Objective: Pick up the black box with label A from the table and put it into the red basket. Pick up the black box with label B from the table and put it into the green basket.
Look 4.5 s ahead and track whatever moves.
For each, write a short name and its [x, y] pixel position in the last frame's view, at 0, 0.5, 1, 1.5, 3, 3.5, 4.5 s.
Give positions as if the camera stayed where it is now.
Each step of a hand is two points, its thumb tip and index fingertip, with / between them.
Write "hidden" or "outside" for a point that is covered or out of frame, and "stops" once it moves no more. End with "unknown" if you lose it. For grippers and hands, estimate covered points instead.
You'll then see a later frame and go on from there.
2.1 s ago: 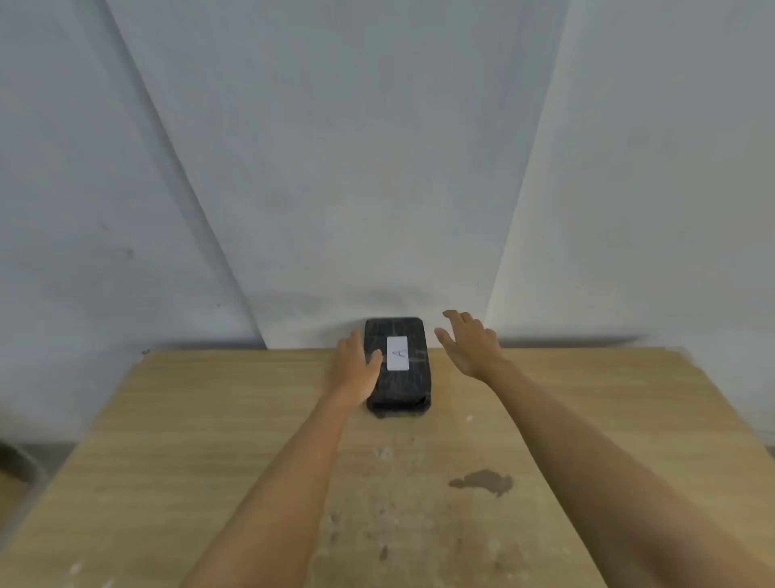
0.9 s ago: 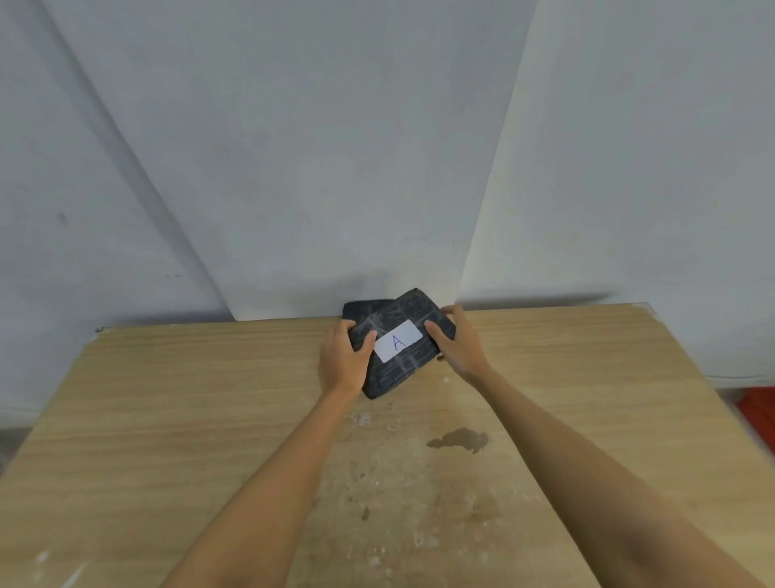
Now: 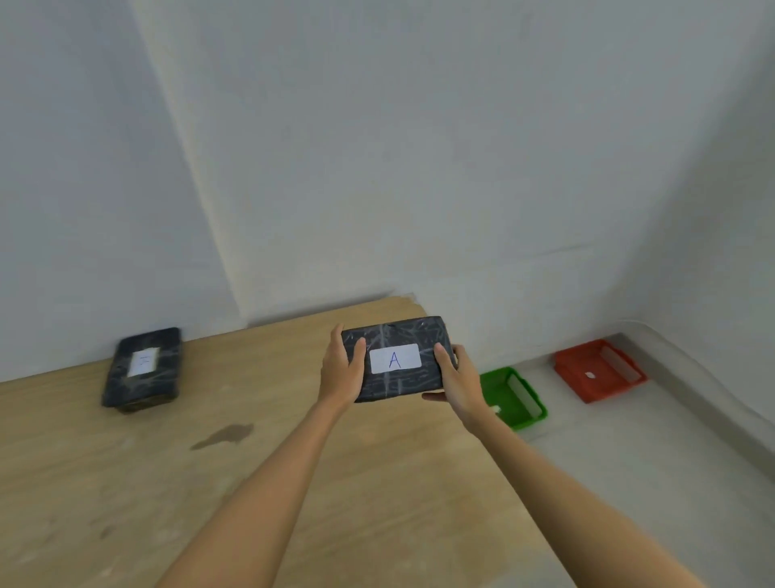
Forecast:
black box labeled A: [396, 358] [606, 329] [663, 273] [662, 260] [590, 362] [586, 365] [583, 364]
left hand: [371, 339]/[352, 322] [575, 306]/[554, 296] [639, 253]/[621, 249] [645, 248]/[627, 247] [580, 355]/[567, 358] [577, 358]/[568, 363] [651, 225]/[635, 223]
right hand: [446, 347]/[446, 350] [652, 322]/[641, 341] [705, 259]/[692, 278] [690, 252]/[682, 263] [620, 358]/[615, 352] [618, 360]/[615, 352] [690, 218]/[678, 210]

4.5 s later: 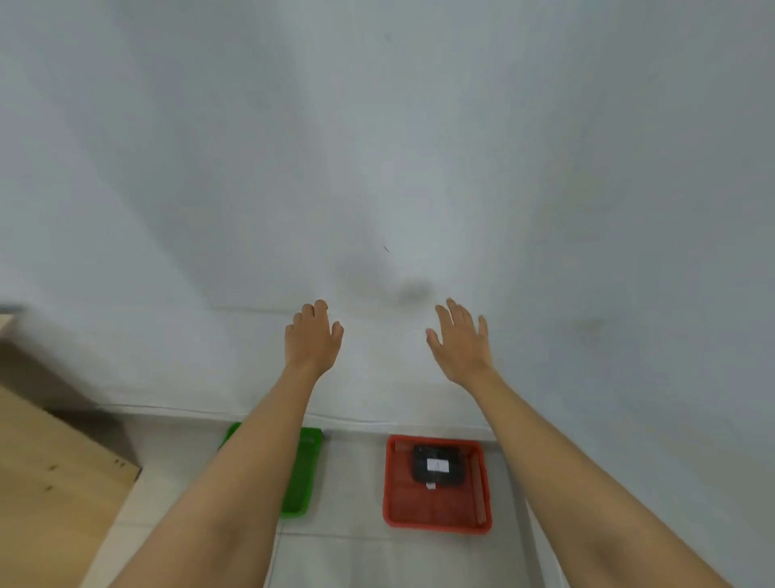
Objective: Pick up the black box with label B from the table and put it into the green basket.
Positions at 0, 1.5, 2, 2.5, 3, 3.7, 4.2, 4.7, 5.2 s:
left hand: [334, 321]/[322, 309] outside outside outside outside outside outside outside outside
right hand: [433, 330]/[441, 305] outside outside outside outside outside outside outside outside

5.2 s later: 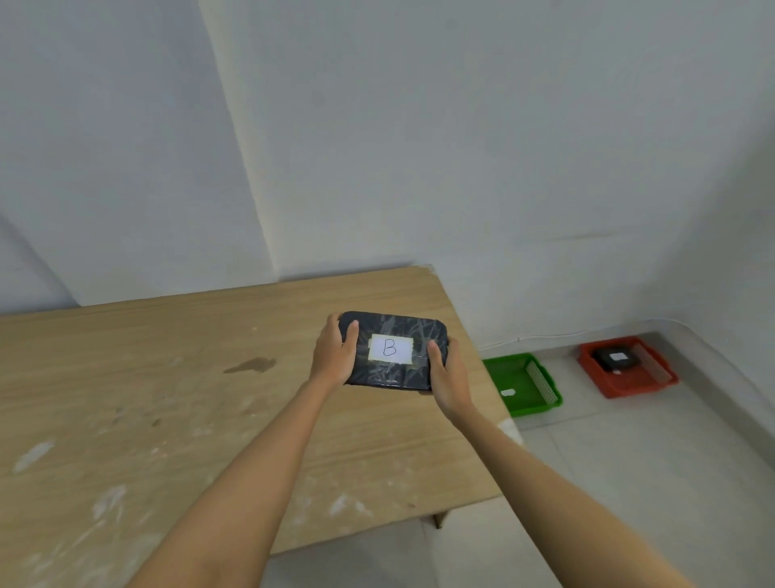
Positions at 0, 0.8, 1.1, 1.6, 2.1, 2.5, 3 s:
black box labeled B: [392, 350] [602, 301] [583, 288] [540, 343] [512, 377] stops
left hand: [354, 321]/[344, 314] [575, 279]/[557, 280] [560, 270]/[546, 273] [522, 333]/[514, 334] [498, 370]/[489, 371] [494, 370]/[485, 374] [491, 368]/[487, 373]
right hand: [431, 341]/[432, 339] [642, 290]/[634, 299] [614, 276]/[609, 286] [563, 331]/[557, 335] [540, 379]/[537, 374] stops

